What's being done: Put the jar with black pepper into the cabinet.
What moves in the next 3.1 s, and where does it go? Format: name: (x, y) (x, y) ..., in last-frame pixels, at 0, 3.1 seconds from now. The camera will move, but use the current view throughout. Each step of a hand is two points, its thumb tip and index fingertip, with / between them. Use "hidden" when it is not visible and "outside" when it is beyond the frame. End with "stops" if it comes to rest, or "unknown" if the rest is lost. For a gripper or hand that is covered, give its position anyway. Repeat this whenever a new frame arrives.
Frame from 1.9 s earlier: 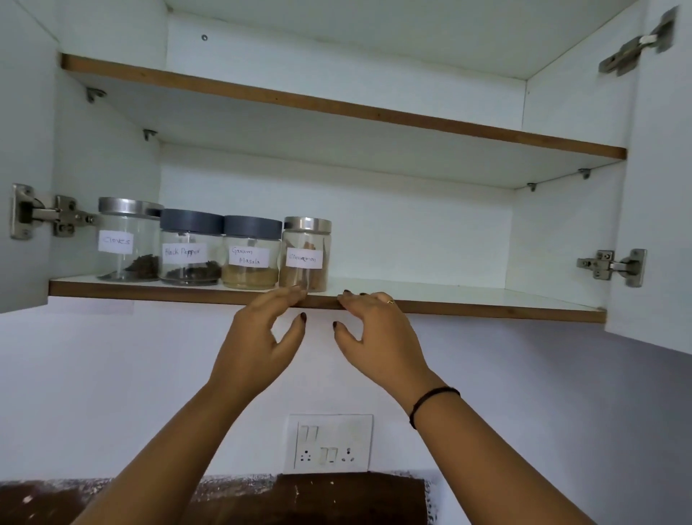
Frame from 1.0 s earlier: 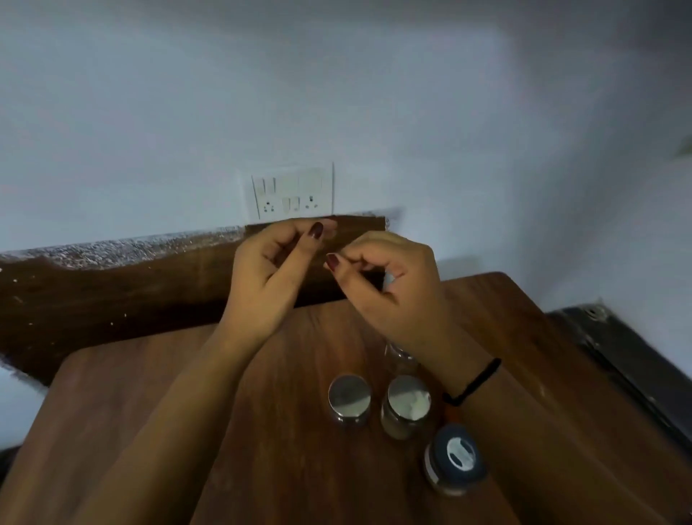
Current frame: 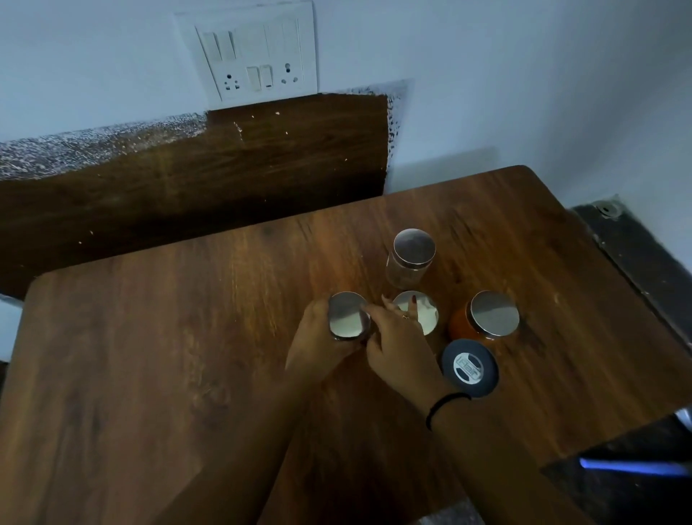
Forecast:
black pepper jar with silver lid: (347, 322) (508, 234)
left hand: (369, 342)/(336, 299) (305, 193)/(377, 182)
right hand: (375, 326)/(364, 298) (553, 223)/(455, 229)

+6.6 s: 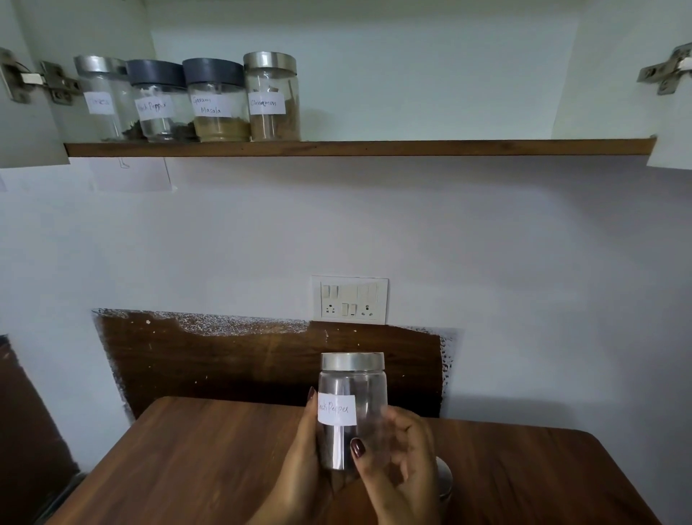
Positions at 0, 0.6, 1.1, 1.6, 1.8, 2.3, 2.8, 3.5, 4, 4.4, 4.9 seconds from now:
black pepper jar with silver lid: hidden hidden hidden hidden hidden (391, 231) (346, 98) (314, 88) (317, 94) stops

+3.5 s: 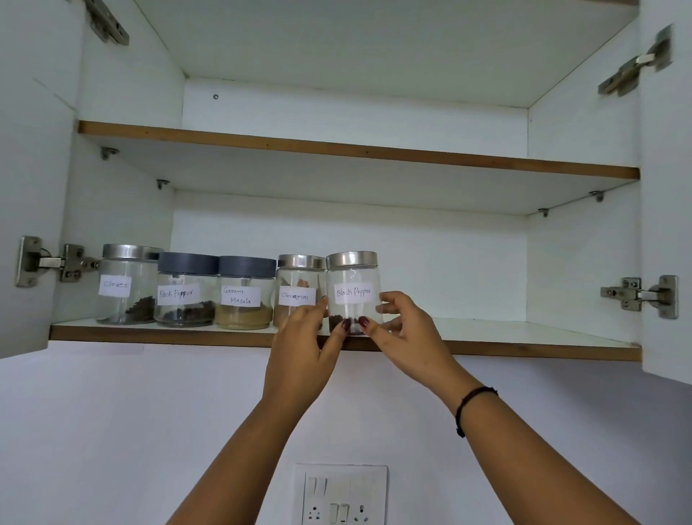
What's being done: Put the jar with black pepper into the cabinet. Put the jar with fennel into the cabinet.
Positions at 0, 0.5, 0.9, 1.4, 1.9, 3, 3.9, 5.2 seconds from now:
left hand: (343, 321)/(331, 297) (342, 324)/(324, 298) (338, 325)/(323, 298) (338, 323)/(324, 311) (339, 324)/(324, 316) (383, 521)/(389, 507) outside outside
right hand: (361, 318)/(377, 291) (358, 317)/(378, 297) (361, 320)/(377, 320) (364, 318)/(374, 331) (367, 318)/(374, 330) outside outside outside

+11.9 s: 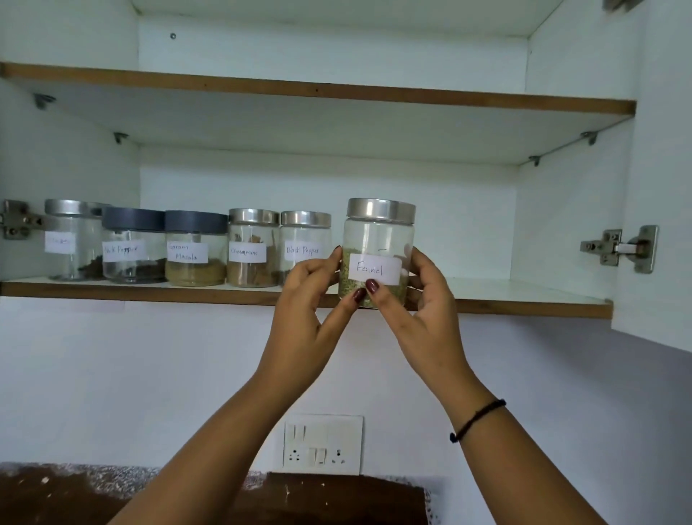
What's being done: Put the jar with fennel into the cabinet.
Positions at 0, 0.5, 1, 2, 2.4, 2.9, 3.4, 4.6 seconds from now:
fennel jar with silver lid: (376, 253) (375, 257) (374, 255) (363, 252) (360, 251) stops
right hand: (371, 283)/(397, 244) (372, 278)/(391, 244) (381, 278)/(404, 242) (380, 285)/(389, 270) (379, 285)/(384, 281) (378, 287)/(389, 275) (382, 297)/(380, 302) outside

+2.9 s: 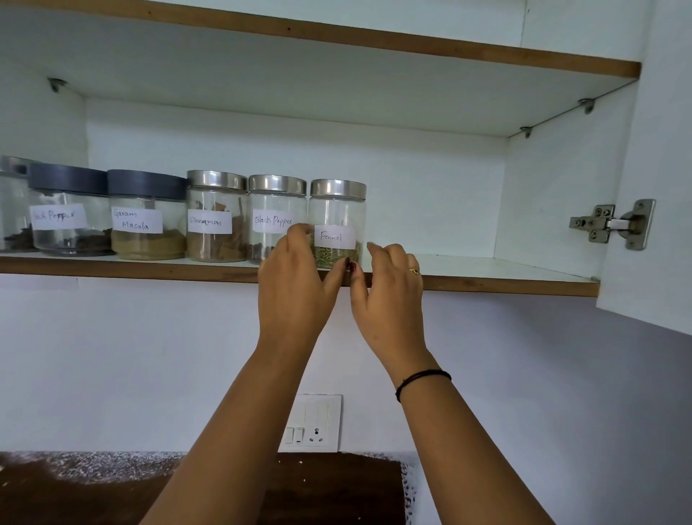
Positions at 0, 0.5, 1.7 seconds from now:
left hand: (343, 254)/(308, 231) (340, 255)/(314, 252) outside/(384, 487)
right hand: (358, 263)/(370, 250) (362, 274)/(359, 280) outside

